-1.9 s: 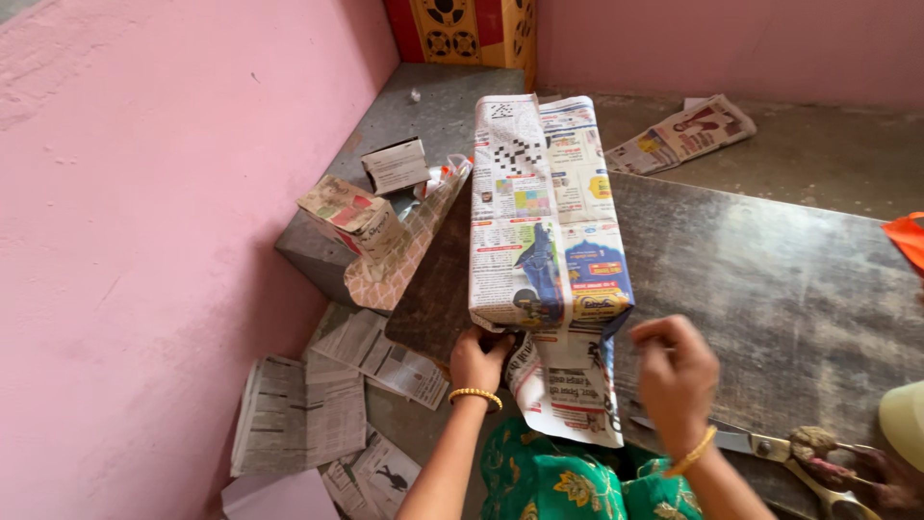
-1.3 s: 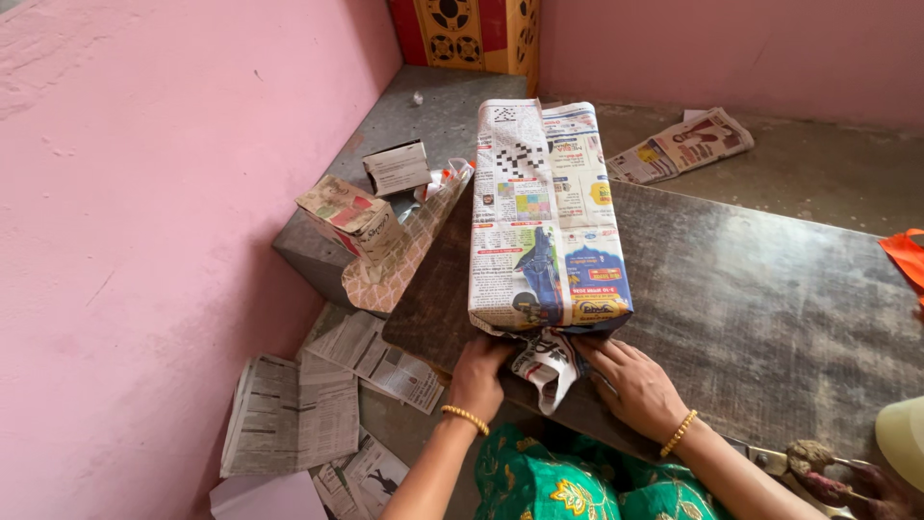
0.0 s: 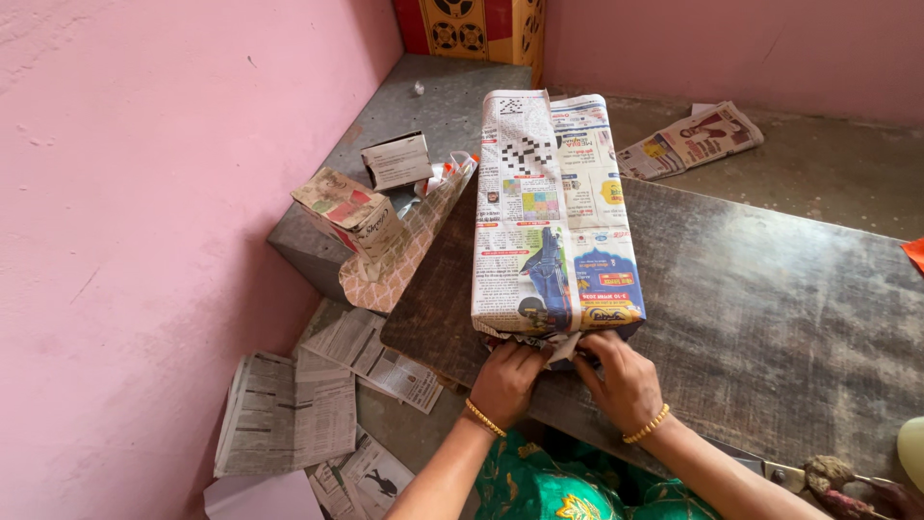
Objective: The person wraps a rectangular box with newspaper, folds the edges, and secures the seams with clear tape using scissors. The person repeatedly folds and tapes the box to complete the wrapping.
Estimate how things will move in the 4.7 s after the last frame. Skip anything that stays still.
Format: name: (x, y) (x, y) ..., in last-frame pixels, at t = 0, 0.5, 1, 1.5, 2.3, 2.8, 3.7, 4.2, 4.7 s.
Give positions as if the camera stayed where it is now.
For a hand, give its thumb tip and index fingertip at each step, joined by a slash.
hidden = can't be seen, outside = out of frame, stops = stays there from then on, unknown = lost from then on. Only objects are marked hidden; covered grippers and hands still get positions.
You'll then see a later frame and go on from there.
left hand: (535, 368)/(550, 348) (540, 365)/(542, 361) (547, 363)/(543, 357) (530, 353)/(520, 301) (549, 346)/(517, 301) (551, 349)/(517, 300) (543, 352)/(516, 303) (549, 343)/(518, 304) (537, 333)/(516, 308)
right hand: (575, 358)/(585, 338) (571, 377)/(554, 345) (575, 374)/(563, 347) (576, 365)/(571, 364) (589, 376)/(568, 349) (566, 367)/(554, 336) (574, 380)/(553, 347) (571, 373)/(554, 355) (655, 355)/(664, 345)

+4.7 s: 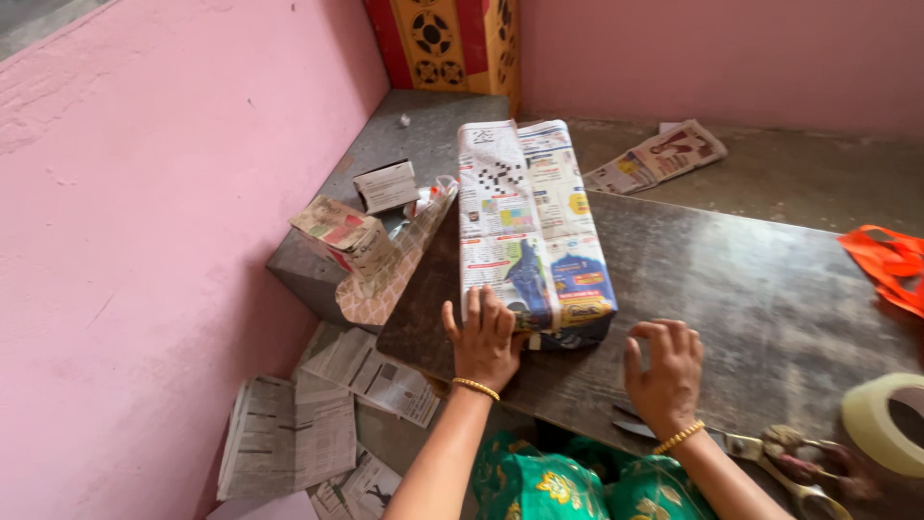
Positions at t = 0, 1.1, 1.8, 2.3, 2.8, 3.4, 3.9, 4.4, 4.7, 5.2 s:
newspaper-wrapped box: (531, 231) (543, 245) stops
roll of clear tape: (889, 423) (711, 386) (690, 436) (635, 485) (610, 519) outside (611, 511) (611, 514) (615, 509) (613, 504)
large brass-handled scissors: (744, 448) (744, 448) (744, 448) (744, 448) (744, 448) (742, 442) (781, 451) (767, 490) (726, 482) (733, 444)
left hand: (525, 329)/(504, 306) (574, 375)/(550, 320) (712, 473)/(700, 459) (631, 491)/(622, 483) (594, 479)/(591, 480) (606, 473)/(600, 476) (595, 478)/(588, 470) (594, 488)/(586, 478) (599, 479)/(592, 471) (527, 373)/(534, 377)
right hand: (630, 340)/(637, 330) (734, 443)/(718, 393) (711, 515)/(690, 456) outside/(646, 499) outside (830, 511)/(822, 466) (838, 514)/(840, 495) outside/(806, 458) outside/(791, 479) outside/(795, 472)

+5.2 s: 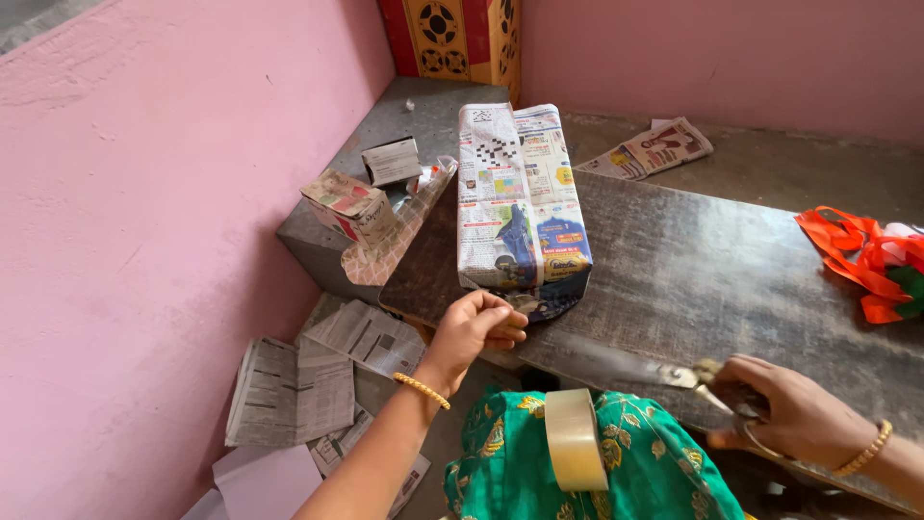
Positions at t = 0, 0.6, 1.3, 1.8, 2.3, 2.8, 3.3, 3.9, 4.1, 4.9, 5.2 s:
newspaper-wrapped box: (520, 208) (520, 208) (520, 208) (518, 204) (520, 194) (517, 189) (514, 190) (511, 183) (506, 182) (499, 183) (496, 183)
large brass-handled scissors: (679, 377) (711, 361) stops
strip of clear tape: (508, 306) (574, 380) (599, 328) (635, 322) (603, 335) (589, 312) (578, 314) (525, 287) (521, 284) (524, 279) (528, 276)
left hand: (503, 309)/(509, 313) (534, 335)/(557, 362) (555, 385)/(574, 390) (517, 336)/(526, 313) (528, 308)/(525, 305) (526, 310)/(530, 285) (527, 301)/(525, 293) (506, 268)/(509, 250) stops
right hand: (712, 438)/(730, 400) (635, 366)/(638, 328) (637, 348)/(629, 342) (655, 331)/(658, 315) (615, 342)/(621, 328) (593, 318)/(601, 308) (579, 319)/(589, 308) (532, 306)/(531, 298) (532, 297)/(525, 290) (526, 283)/(524, 280) (537, 277)/(553, 262)

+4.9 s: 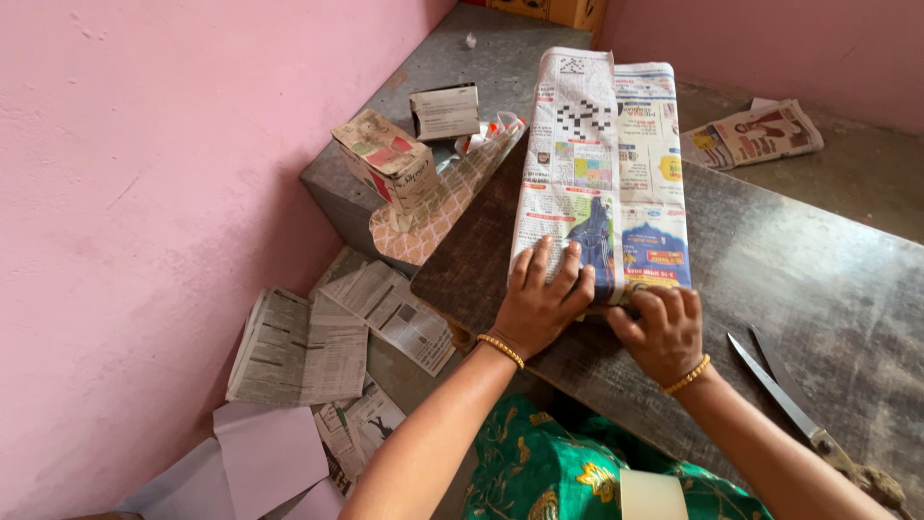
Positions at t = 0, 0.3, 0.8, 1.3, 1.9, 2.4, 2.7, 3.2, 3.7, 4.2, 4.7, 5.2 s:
newspaper-wrapped box: (603, 182) (600, 182) (603, 183) (601, 185) (603, 192) (603, 188) (601, 188) (602, 192) (607, 202) stops
roll of clear tape: (653, 497) (653, 497) (653, 497) (653, 497) (653, 497) (653, 497) (653, 497) (636, 519) outside outside outside outside
large brass-handled scissors: (827, 448) (827, 448) (827, 448) (827, 448) (827, 448) (827, 448) (827, 448) (827, 448) (827, 448) (827, 448) (829, 452) (845, 483)
left hand: (580, 292)/(585, 268) (581, 292)/(586, 269) (583, 297)/(590, 269) (598, 320)/(585, 267) (600, 329)/(584, 270) (604, 301)/(584, 273) (599, 298)/(582, 274) (570, 319)/(574, 274) outside outside (635, 489)/(622, 480) outside/(640, 507)
right hand: (606, 311)/(608, 311) (620, 305)/(651, 294) (609, 316)/(637, 268) (708, 350)/(757, 323) (748, 413)/(761, 397) (639, 351)/(615, 310) (645, 355)/(619, 314) outside/(671, 499) outside outside outside/(867, 488) (853, 519)/(846, 512)

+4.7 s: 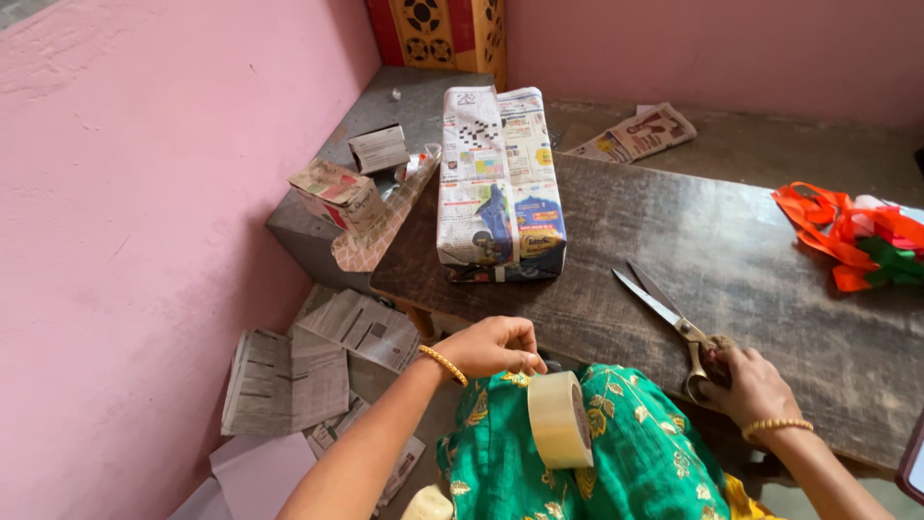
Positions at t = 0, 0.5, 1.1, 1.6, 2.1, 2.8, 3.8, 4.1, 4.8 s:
large brass-handled scissors: (689, 331) (712, 357) (698, 391) (702, 392) (644, 368) (676, 328) (642, 313) stops
strip of clear tape: hidden hidden hidden hidden hidden (494, 303) (559, 275) (514, 285) (476, 264)
left hand: (535, 359)/(528, 357) (552, 402)/(543, 374) (547, 398)/(533, 372) (535, 384)/(537, 378) (541, 379)/(539, 370) (477, 304)/(491, 308) (527, 329)/(525, 325) (478, 284)/(455, 230) (469, 263)/(462, 230)
right hand: (702, 380)/(718, 350) (722, 382)/(719, 380) (736, 443)/(735, 423) (769, 452)/(752, 389) (713, 399)/(699, 356) (675, 370)/(700, 351) (574, 275)/(576, 264) (520, 287)/(525, 275) (480, 268)/(478, 268)

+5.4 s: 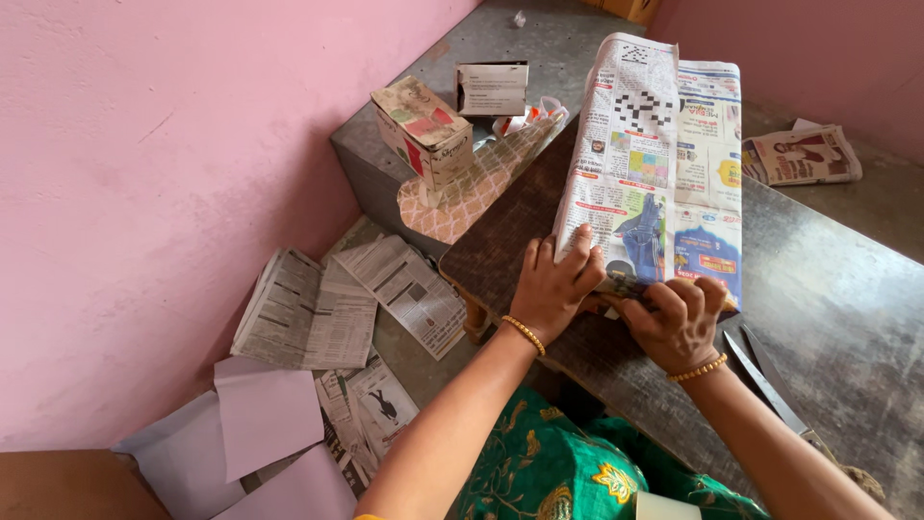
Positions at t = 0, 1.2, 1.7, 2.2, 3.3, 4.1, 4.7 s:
newspaper-wrapped box: (657, 176) (668, 180) (668, 186) (663, 197) (706, 234) (798, 271) (768, 254)
left hand: (603, 291)/(597, 250) (629, 316)/(606, 248) (602, 306)/(600, 253) (567, 169)/(598, 197) (543, 239)/(580, 239) (800, 187)/(667, 33) (629, 206)/(620, 109)
right hand: (613, 301)/(624, 308) (685, 330)/(726, 312) (738, 316)/(793, 303) (749, 201)/(700, 226) (808, 344)/(812, 285) (875, 298)/(871, 239) outside

